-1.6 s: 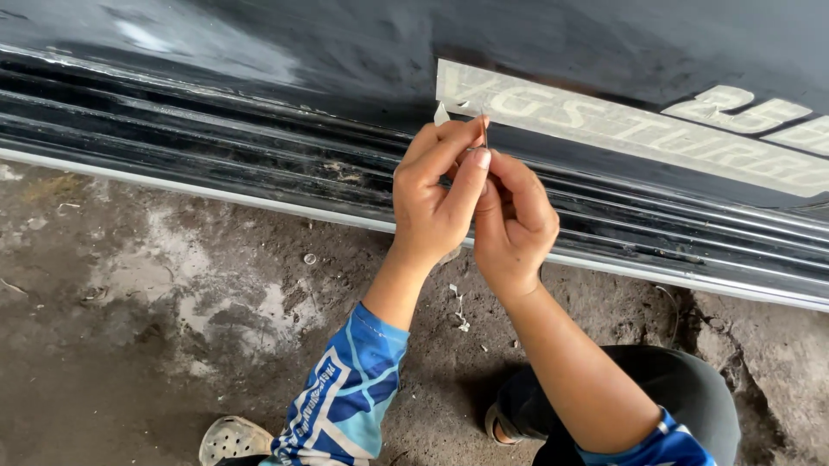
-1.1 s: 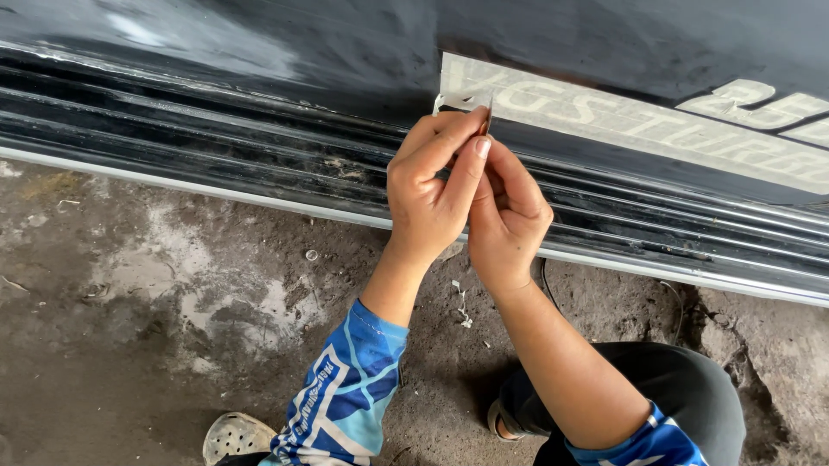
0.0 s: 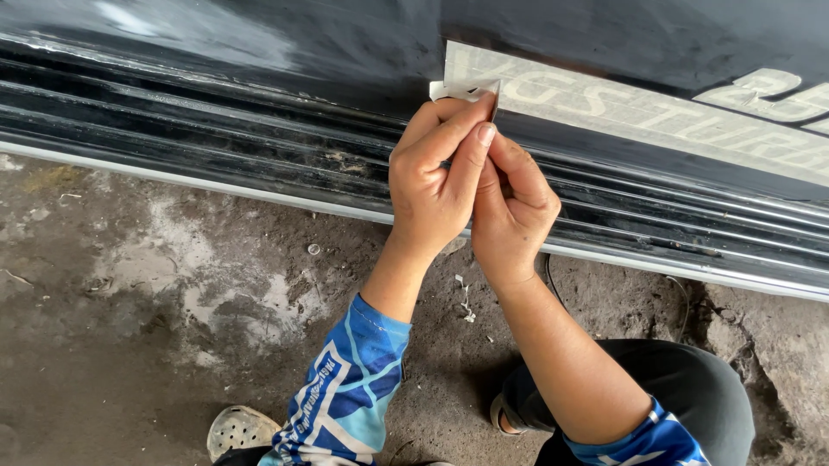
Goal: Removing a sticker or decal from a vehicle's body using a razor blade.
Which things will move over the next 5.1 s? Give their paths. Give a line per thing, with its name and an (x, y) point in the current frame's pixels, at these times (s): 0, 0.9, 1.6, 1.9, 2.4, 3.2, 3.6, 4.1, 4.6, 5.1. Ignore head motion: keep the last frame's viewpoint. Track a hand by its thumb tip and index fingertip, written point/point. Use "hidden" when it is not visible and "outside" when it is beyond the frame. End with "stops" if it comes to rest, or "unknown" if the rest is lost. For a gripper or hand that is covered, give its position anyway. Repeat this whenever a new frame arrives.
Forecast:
metal cutter blade: (495, 107) (492, 114) (496, 115) (497, 119) (500, 119) (513, 122) (517, 122) (528, 126) (536, 127) (530, 132)
left hand: (489, 126)/(493, 95) (485, 131)/(489, 103) (495, 134)/(495, 108) (496, 134)/(496, 111) (499, 137)/(499, 115) (509, 135)/(508, 110) (513, 134)/(516, 111) (520, 135)/(527, 117) (526, 138)/(538, 120) (523, 145)/(527, 124)
right hand: (478, 155)/(485, 131) (479, 157)/(484, 140) (496, 151)/(501, 133) (499, 152)/(504, 134) (510, 152)/(515, 133) (533, 152)/(534, 131) (540, 151)/(540, 133) (553, 151)/(553, 137) (564, 152)/(560, 131) (559, 156)/(556, 136)

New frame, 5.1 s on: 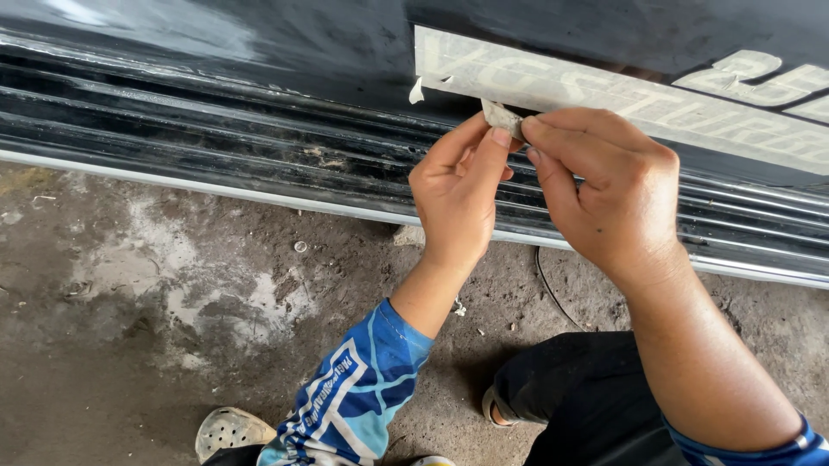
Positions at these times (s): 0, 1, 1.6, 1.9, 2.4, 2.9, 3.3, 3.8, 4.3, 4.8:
metal cutter blade: (506, 120) (500, 114) (490, 112) (491, 112) (494, 114) (503, 115) (512, 116) (522, 117) (535, 120) (504, 129)
left hand: (500, 134)/(504, 111) (492, 130)/(493, 106) (485, 129)/(481, 105) (486, 129)/(483, 103) (489, 131)/(487, 107) (495, 131)/(497, 108) (503, 132)/(505, 110) (511, 133)/(514, 113) (523, 137)/(526, 117) (501, 146)/(493, 124)
right hand: (536, 145)/(532, 124) (525, 140)/(521, 117) (516, 140)/(513, 119) (517, 140)/(515, 126) (520, 141)/(517, 127) (531, 139)/(525, 120) (539, 140)/(533, 119) (552, 141)/(546, 119) (563, 144)/(558, 123) (522, 162)/(522, 143)

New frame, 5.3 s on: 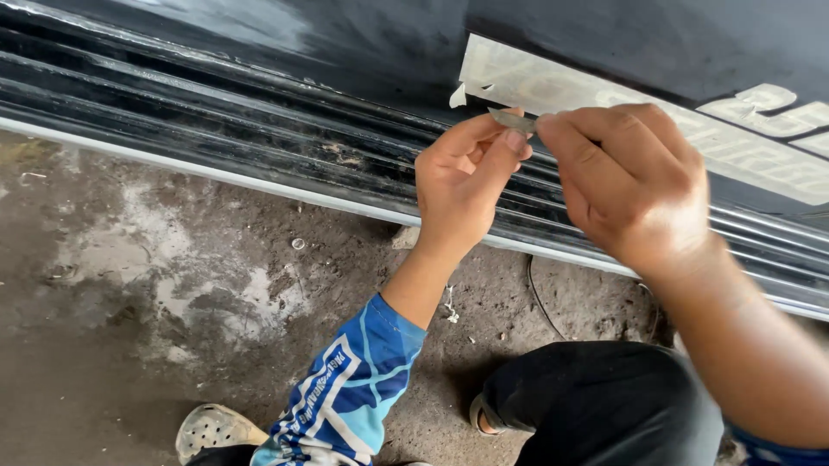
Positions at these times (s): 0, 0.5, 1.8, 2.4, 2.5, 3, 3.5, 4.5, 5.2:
metal cutter blade: (518, 123) (507, 114) (533, 108) (541, 109) (542, 109) (561, 102) (569, 101) (532, 122) (558, 101)
left hand: (515, 142)/(518, 120) (502, 130)/(519, 107) (525, 123)/(548, 112) (533, 122)/(558, 113) (537, 123)/(561, 115) (525, 130)/(511, 102) (531, 148)/(508, 93) (537, 179)/(504, 112) (484, 125)/(481, 119)
right hand: (571, 141)/(552, 118) (552, 119)/(529, 104) (562, 113)/(549, 103) (585, 120)/(561, 110) (582, 123)/(561, 112) (590, 118)/(584, 108) (593, 115)/(594, 110) (573, 133)/(561, 122) (596, 111)/(586, 106)

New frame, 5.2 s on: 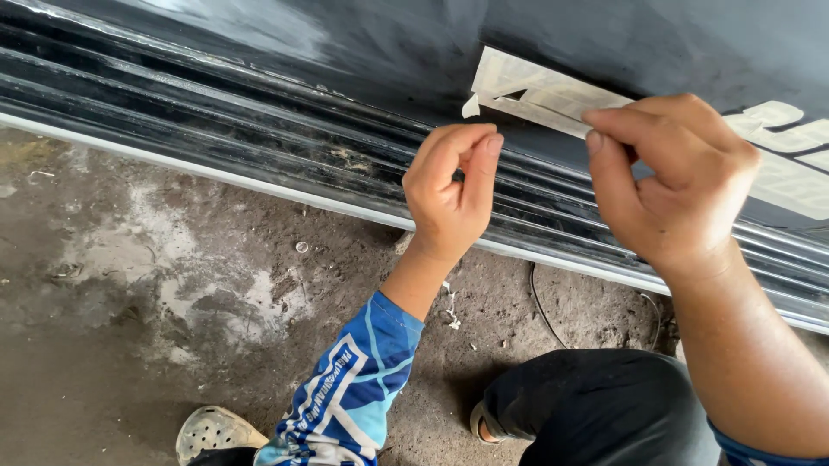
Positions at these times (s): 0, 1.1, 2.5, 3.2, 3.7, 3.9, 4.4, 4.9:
metal cutter blade: (567, 116) (631, 173) (603, 190) (598, 193) (597, 183) (602, 181) (588, 180) (617, 179)
thin strip of white masking tape: (470, 106) (500, 119) (556, 162) (586, 182) (531, 131) (545, 150) stops
left hand: (492, 137)/(489, 131) (490, 139)/(490, 136) (518, 195)/(517, 195) (544, 231)/(544, 224) (462, 175)/(439, 131) (422, 162)/(387, 133) (560, 184)/(599, 117) (581, 206)/(547, 108)
right hand: (606, 128)/(596, 123) (634, 178)/(638, 178) (616, 198)/(620, 192) (611, 200)/(617, 193) (610, 193)/(618, 180) (612, 195)/(620, 176) (610, 194)/(615, 179) (632, 190)/(635, 177)

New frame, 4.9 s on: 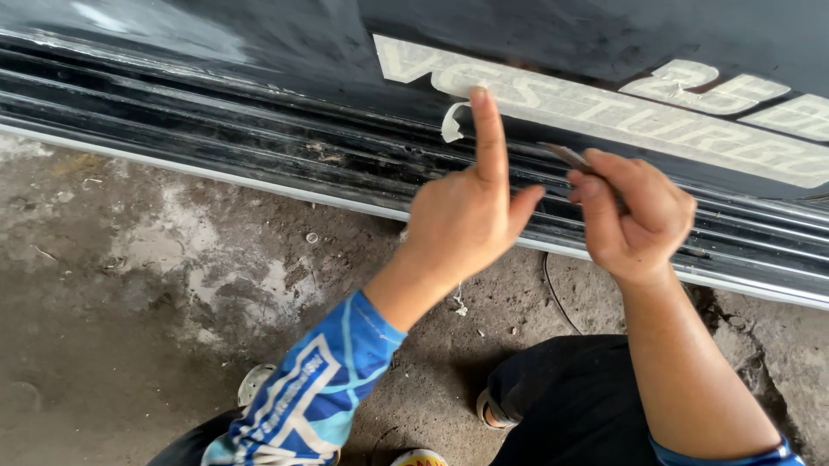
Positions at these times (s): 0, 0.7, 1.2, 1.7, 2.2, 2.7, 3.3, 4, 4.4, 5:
metal cutter blade: (574, 160) (635, 165) (670, 176) (661, 182) (654, 188) (650, 185) (627, 184) (635, 183) (637, 181) (642, 181)
left hand: (538, 191)/(471, 94) (512, 170)/(506, 113) (572, 203)/(586, 143) (532, 189)/(554, 137) (513, 168)/(535, 120) (518, 175)/(519, 115) (544, 187)/(550, 119) (534, 170)/(555, 106) (527, 182)/(542, 123) (520, 186)/(520, 126)
right hand: (592, 171)/(591, 157) (645, 176)/(646, 165) (681, 191)/(685, 171) (676, 197)/(681, 178) (668, 200)/(674, 182) (664, 197)/(667, 179) (642, 194)/(641, 184) (643, 191)/(641, 183) (648, 193)/(643, 184) (649, 195)/(648, 184)

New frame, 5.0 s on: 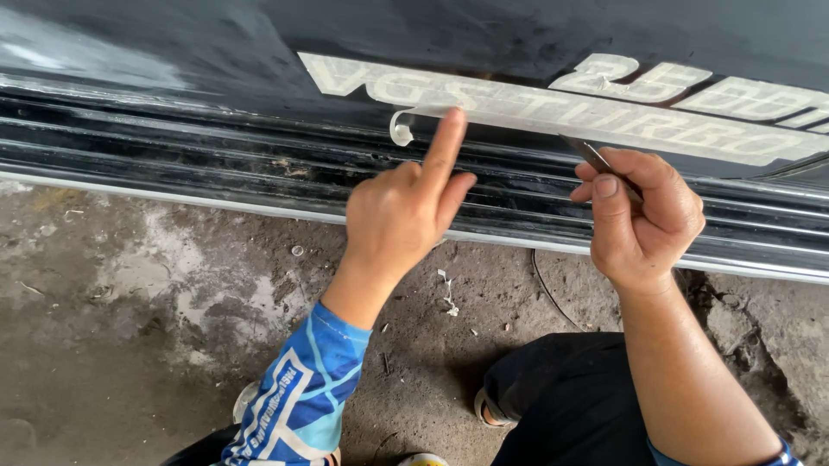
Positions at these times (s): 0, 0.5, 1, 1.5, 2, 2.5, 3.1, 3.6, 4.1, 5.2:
metal cutter blade: (596, 159) (587, 158) (577, 153) (580, 158) (588, 152) (582, 155) (593, 156) (583, 158) stops
left hand: (477, 177)/(460, 117) (451, 166)/(428, 123) (438, 112)/(448, 120) (425, 107)/(441, 123) (417, 105)/(431, 116) (422, 106)/(436, 116) (410, 107)/(427, 121) (417, 109)/(431, 122) (428, 111)/(440, 124) (455, 116)/(468, 130)
right hand: (605, 173)/(603, 162) (595, 170)/(596, 156) (587, 166)/(587, 151) (592, 167)/(593, 153) (601, 162)/(599, 150) (593, 166)/(593, 153) (603, 167)/(604, 154) (596, 168)/(596, 156) stops

